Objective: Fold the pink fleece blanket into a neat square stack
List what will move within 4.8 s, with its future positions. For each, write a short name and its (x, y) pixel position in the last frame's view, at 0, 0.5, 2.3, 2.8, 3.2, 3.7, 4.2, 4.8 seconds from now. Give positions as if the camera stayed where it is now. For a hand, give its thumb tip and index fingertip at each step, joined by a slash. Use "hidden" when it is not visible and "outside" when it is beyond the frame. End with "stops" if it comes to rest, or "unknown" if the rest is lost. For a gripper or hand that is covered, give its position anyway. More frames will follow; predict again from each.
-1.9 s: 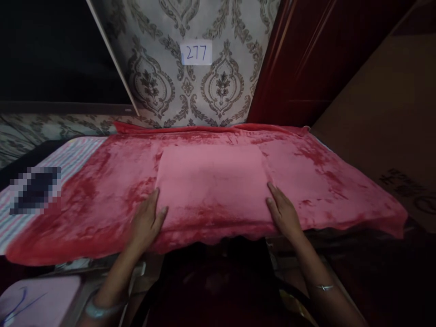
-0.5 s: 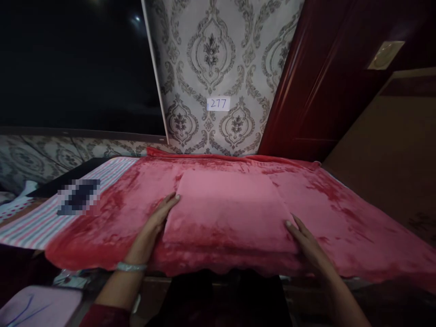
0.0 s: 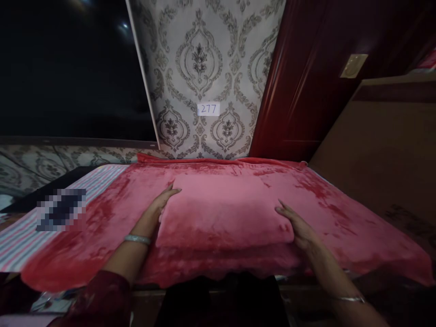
folded pink fleece blanket: (225, 207) (215, 184) (222, 189) (218, 209) stops
left hand: (183, 189)/(182, 181) (173, 184)/(169, 172) unknown
right hand: (275, 206)/(272, 198) (270, 158)/(262, 153) (261, 173)/(257, 167) (246, 191)/(242, 190) (242, 194)/(243, 184) (239, 194)/(235, 181) (234, 199)/(232, 187) (230, 177)/(229, 168)

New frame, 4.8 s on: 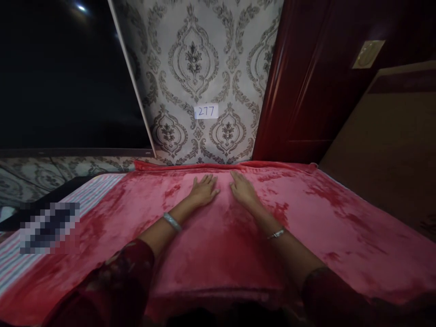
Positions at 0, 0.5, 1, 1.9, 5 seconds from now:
left hand: (217, 191)/(215, 179) (202, 187)/(198, 179) (197, 204)/(194, 192) (172, 240)/(169, 223) unknown
right hand: (232, 186)/(230, 176) (225, 192)/(225, 183) (226, 191)/(227, 183) (228, 234)/(225, 214) unknown

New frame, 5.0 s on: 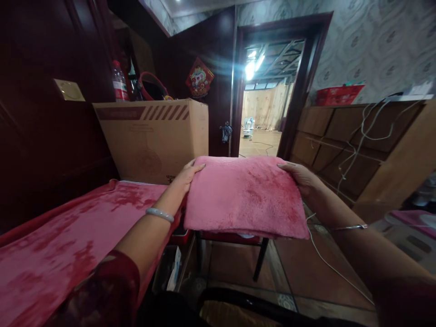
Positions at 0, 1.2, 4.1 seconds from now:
left hand: (207, 166)/(206, 160) (241, 180)/(234, 164) unknown

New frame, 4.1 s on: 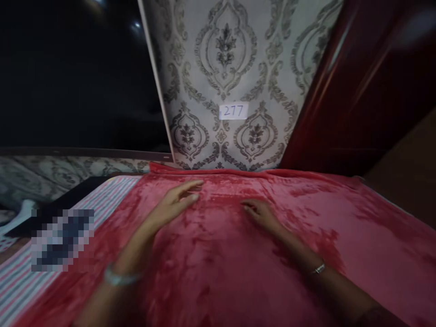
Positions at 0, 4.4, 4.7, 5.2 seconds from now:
left hand: (192, 196)/(194, 183) (78, 256)/(80, 260) (141, 216)/(146, 215) (126, 210)/(120, 207)
right hand: (245, 206)/(239, 204) (354, 313)/(343, 308) (283, 234)/(281, 237) (251, 214)/(249, 214)

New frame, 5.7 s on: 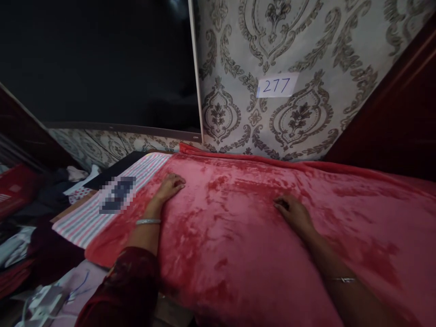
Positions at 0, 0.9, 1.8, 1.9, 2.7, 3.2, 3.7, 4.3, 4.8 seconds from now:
large pink fleece blanket: (259, 227) (265, 228) (267, 232) (264, 234) (276, 231) (284, 229) (293, 233) (298, 227) (300, 225)
left hand: (183, 184)/(184, 184) (177, 174)/(179, 176) (179, 177)/(177, 180) (179, 177)/(177, 180) (259, 196)/(260, 188) (270, 190)/(267, 194) (275, 188)/(271, 190) (273, 193)/(265, 194) (271, 194)/(264, 196)
right hand: (276, 204)/(273, 203) (281, 197)/(276, 199) (279, 197)/(277, 200) (278, 197)/(276, 201) (276, 190)/(272, 194) (366, 207)/(357, 202) (355, 219)/(348, 209) (373, 210)/(374, 214) (373, 212)/(364, 209)

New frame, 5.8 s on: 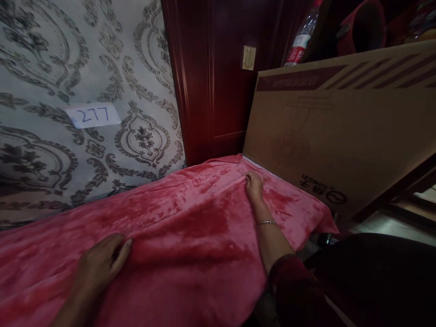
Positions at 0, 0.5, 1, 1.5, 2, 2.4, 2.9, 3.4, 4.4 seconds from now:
large pink fleece blanket: (170, 247) (170, 250) (166, 256) (154, 271) (118, 324) (139, 308) outside outside (142, 312)
left hand: (130, 241)/(127, 247) (126, 243)/(124, 247) (124, 239)/(123, 243) (114, 232)/(112, 239) (82, 248)/(71, 264) (127, 252)/(117, 264) (127, 265)/(126, 267) (76, 326)/(81, 316) unknown
right hand: (247, 179)/(242, 177) (250, 176)/(245, 174) (251, 178)/(246, 176) (258, 164)/(252, 165) (279, 156)/(271, 152) (268, 181)/(263, 179) (162, 245)/(156, 228) (157, 275)/(160, 273) (179, 190)/(181, 184)

